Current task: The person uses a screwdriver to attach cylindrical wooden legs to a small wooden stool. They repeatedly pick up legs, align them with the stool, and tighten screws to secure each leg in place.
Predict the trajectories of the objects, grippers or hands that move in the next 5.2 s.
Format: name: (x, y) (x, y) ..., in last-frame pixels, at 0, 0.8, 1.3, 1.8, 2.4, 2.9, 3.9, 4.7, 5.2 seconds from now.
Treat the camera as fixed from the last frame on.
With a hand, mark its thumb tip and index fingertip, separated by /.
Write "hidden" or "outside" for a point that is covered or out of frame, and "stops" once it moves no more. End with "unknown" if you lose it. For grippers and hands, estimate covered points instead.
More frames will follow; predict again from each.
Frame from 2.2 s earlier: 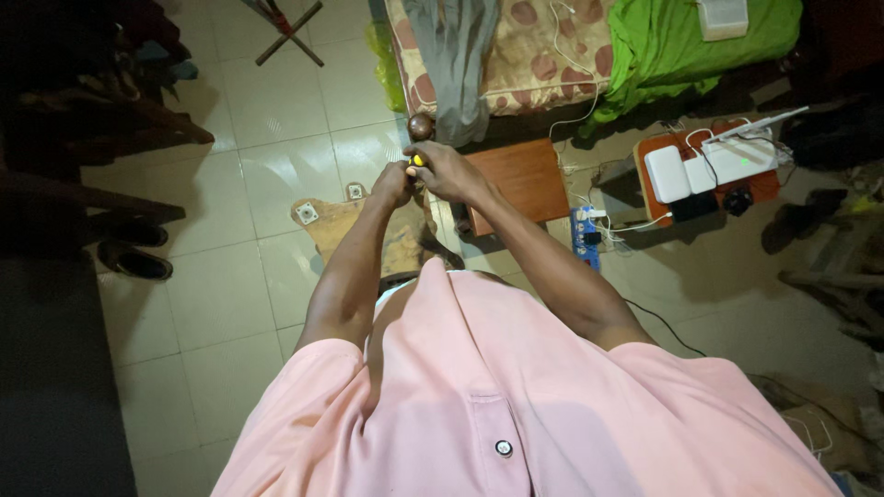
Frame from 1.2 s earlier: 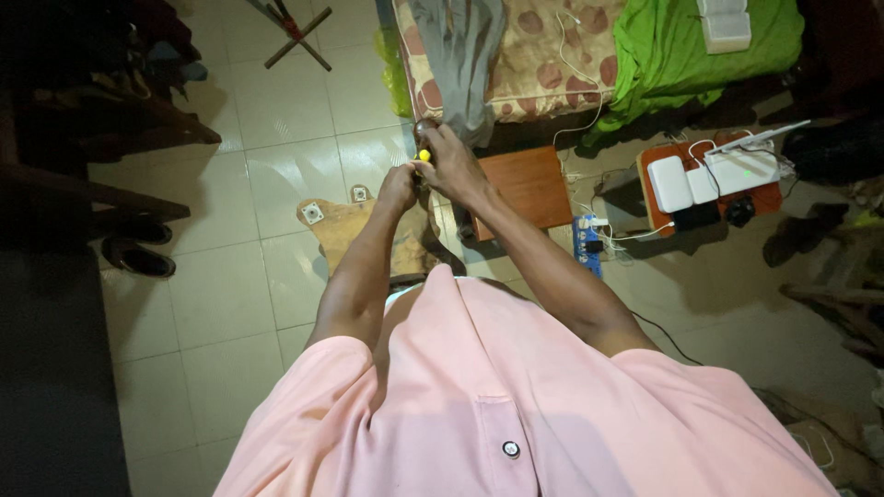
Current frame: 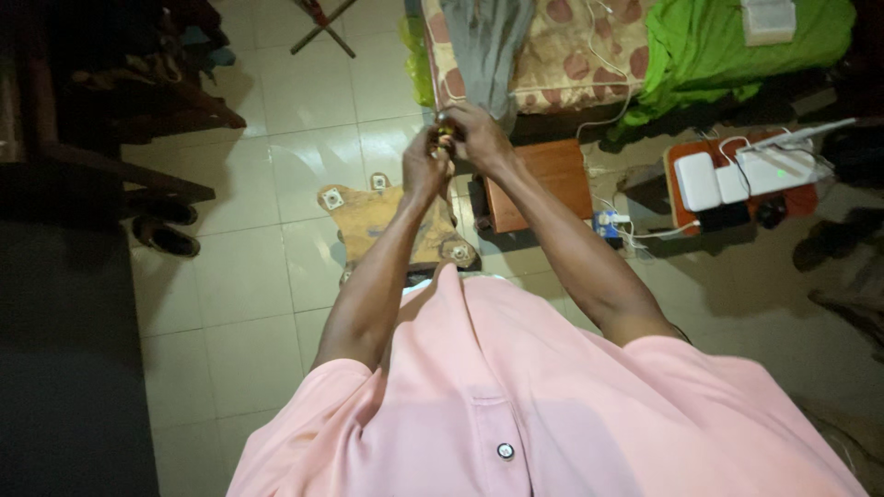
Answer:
yellow and black screwdriver: (443, 134) (460, 138) (456, 141) (459, 143) (455, 152) (447, 156) (462, 136) (495, 120) (495, 123)
left hand: (444, 146)/(443, 125) (457, 159)/(450, 136) (460, 154)/(450, 129) (460, 162)/(449, 135) (461, 169)/(449, 141) (453, 170)/(439, 153) (460, 157)/(452, 134) (490, 142)/(484, 115) (489, 148)/(490, 113)
right hand: (450, 139)/(443, 121) (453, 145)/(459, 122) (457, 146)/(456, 131) (452, 149)/(457, 126) (466, 150)/(455, 135) (447, 153)/(443, 144) (464, 147)/(461, 126) (494, 131)/(498, 115) (498, 127)/(500, 110)

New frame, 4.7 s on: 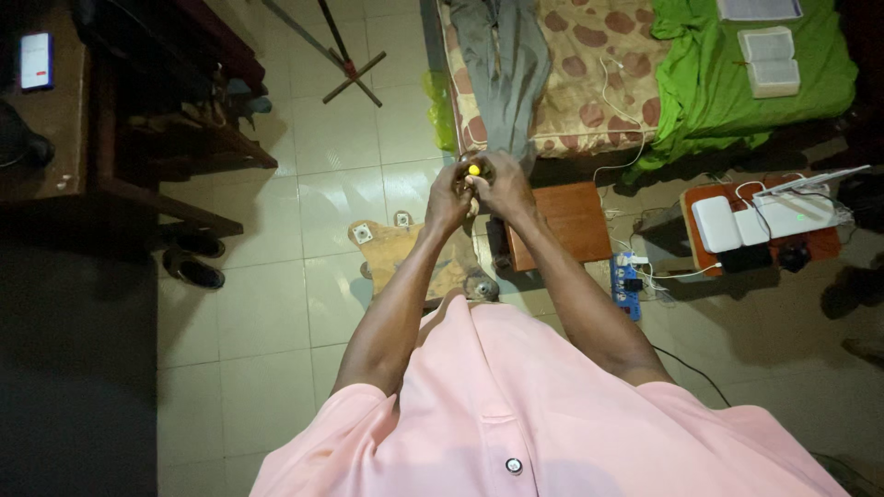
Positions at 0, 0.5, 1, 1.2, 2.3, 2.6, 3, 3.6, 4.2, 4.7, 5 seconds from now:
yellow and black screwdriver: (474, 170) (474, 173) (469, 175) (462, 174) (423, 194) (422, 193) (423, 189) (428, 191) (430, 193) (432, 186) (438, 191)
left hand: (470, 188)/(466, 164) (469, 194)/(470, 163) (466, 188)/(462, 168) (458, 191)/(457, 166) (425, 214)/(421, 181) (422, 205)/(420, 178) (426, 203)/(421, 182) (427, 206)/(424, 180) (431, 209)/(428, 187) stops
right hand: (472, 180)/(476, 166) (476, 176)/(479, 161) (467, 184)/(470, 165) (455, 180)/(462, 162) (425, 196)/(423, 183) (425, 193)/(412, 178) (419, 195)/(421, 178) (439, 195)/(424, 179) (430, 195)/(425, 180) (438, 192)/(428, 174) (433, 201)/(433, 176)

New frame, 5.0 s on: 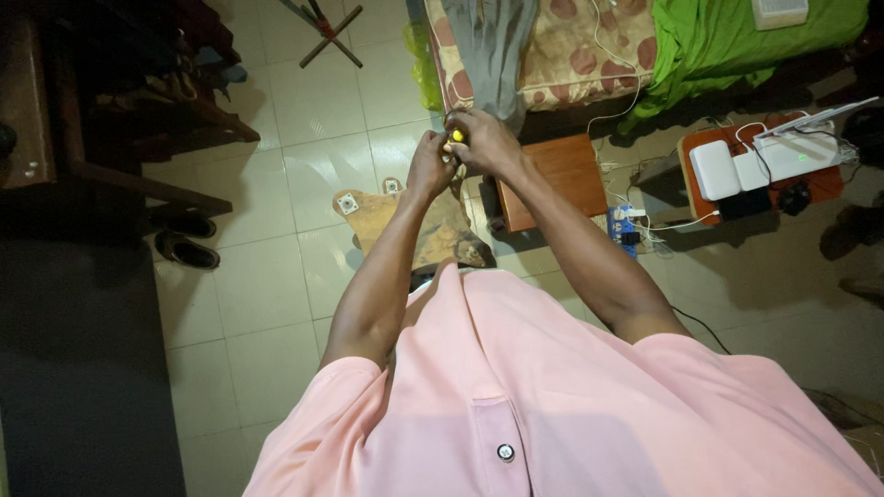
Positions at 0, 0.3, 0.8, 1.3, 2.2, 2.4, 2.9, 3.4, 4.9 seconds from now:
yellow and black screwdriver: (457, 137) (465, 138) (462, 174) (464, 195) (498, 188) (485, 164) (471, 139) (463, 140) (481, 154)
round metallic stool foot: hidden hidden (426, 168) (427, 181) (429, 159) (416, 160) (410, 162) (419, 161) (460, 163)
left hand: (455, 155)/(450, 133) (459, 158)/(456, 136) (426, 194)/(423, 162) (426, 195)/(428, 176) (433, 168)/(425, 157) (423, 171)/(415, 160) (421, 170)/(412, 164) (428, 172)/(419, 166) (463, 176)/(449, 149)
right hand: (452, 148)/(452, 120) (456, 152)/(462, 125) (469, 181)/(475, 171) (461, 212)/(467, 201) (483, 212)/(481, 189) (471, 192)/(472, 180) (470, 167)/(469, 151) (452, 171)/(468, 166) (463, 160)/(463, 155)

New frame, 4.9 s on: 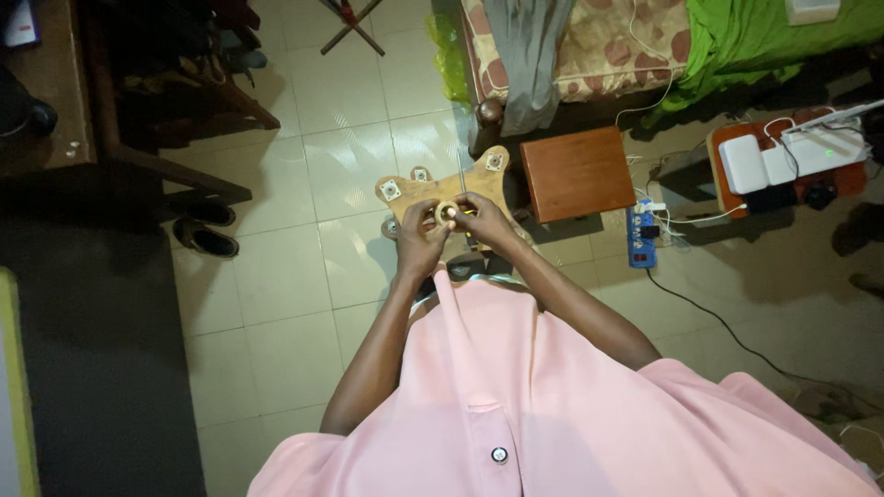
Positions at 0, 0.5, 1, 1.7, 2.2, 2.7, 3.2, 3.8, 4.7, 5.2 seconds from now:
round metallic stool foot: (446, 213) (441, 212) (436, 210) (450, 218) (443, 218) (427, 221) (425, 243) (380, 322) (255, 464) (192, 487)
translucent amber ball: hidden hidden hidden hidden hidden hidden hidden (389, 318) (266, 417) (194, 475)
left hand: (451, 226)/(435, 202) (435, 217)/(434, 209) (443, 225)/(428, 199) (463, 237)/(452, 203) (457, 235)/(443, 206) (448, 232)/(420, 209) (438, 242)/(428, 232) (373, 320)/(367, 310) (244, 452)/(257, 436) (179, 485)/(198, 467)
right hand: (449, 210)/(449, 204) (448, 213)/(445, 206) (462, 197)/(448, 210) (461, 204)/(448, 208) (458, 199)/(438, 206) (447, 209)/(435, 214) (450, 241)/(447, 237) (389, 309)/(390, 310) (246, 477)/(257, 467) (188, 483)/(204, 477)

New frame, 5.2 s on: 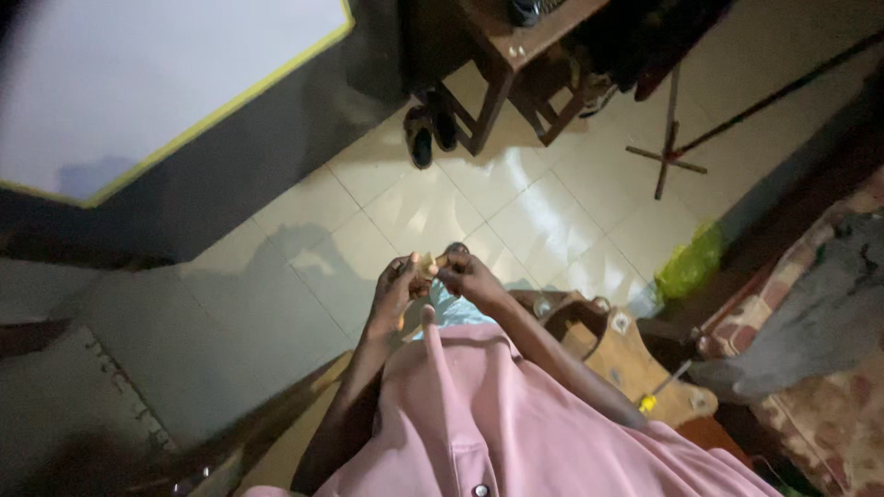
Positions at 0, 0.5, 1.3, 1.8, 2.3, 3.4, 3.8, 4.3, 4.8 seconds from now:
round metallic stool foot: (417, 268) (376, 63) outside outside hidden hidden outside stops
translucent amber ball: (428, 265) (386, 32) outside outside outside outside outside outside outside
left hand: (414, 256)/(423, 260) (410, 171)/(409, 151) (393, 93)/(403, 70) outside outside outside outside outside outside
right hand: (433, 268)/(434, 276) (437, 158)/(436, 170) (401, 88)/(414, 94) (441, 4)/(449, 22) outside/(453, 8) (454, 1)/(456, 5) outside outside outside

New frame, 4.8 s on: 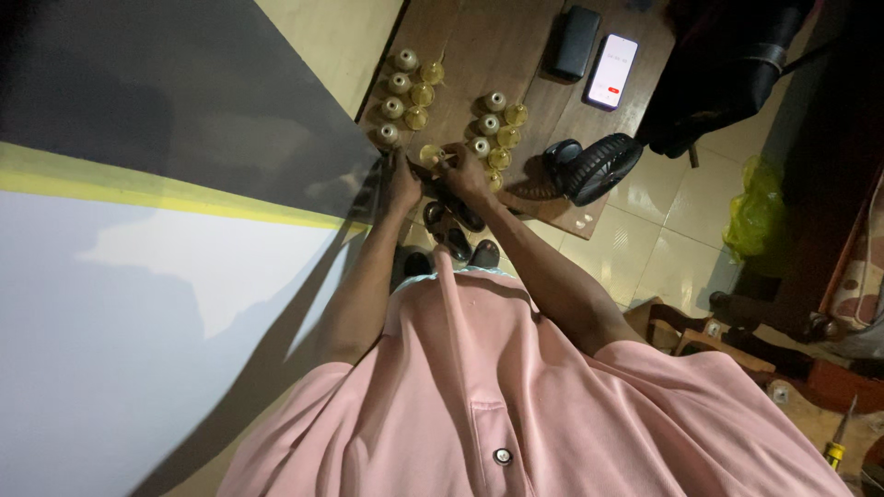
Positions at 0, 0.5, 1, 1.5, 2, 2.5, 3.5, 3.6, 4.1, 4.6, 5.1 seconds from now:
translucent amber ball: (431, 156) (408, 142) (396, 137) (421, 163) stops
left hand: (417, 173)/(398, 139) (418, 180)/(402, 156) (416, 194)/(406, 171) (418, 187)/(410, 168) (440, 191)/(439, 176) (436, 187)/(438, 178) (447, 202)/(427, 178) (447, 204)/(429, 181) (450, 205)/(430, 183) (439, 204)/(424, 183) (465, 186)/(458, 158)
right hand: (436, 160)/(444, 151) (421, 151)/(429, 136) (412, 141)/(421, 128) (431, 158)/(429, 158) (449, 167)/(437, 164) (447, 179)/(441, 178) (443, 137)/(442, 131) (445, 136)/(444, 133) (427, 147)/(431, 138) (439, 158)/(441, 152) (489, 164)/(488, 165)

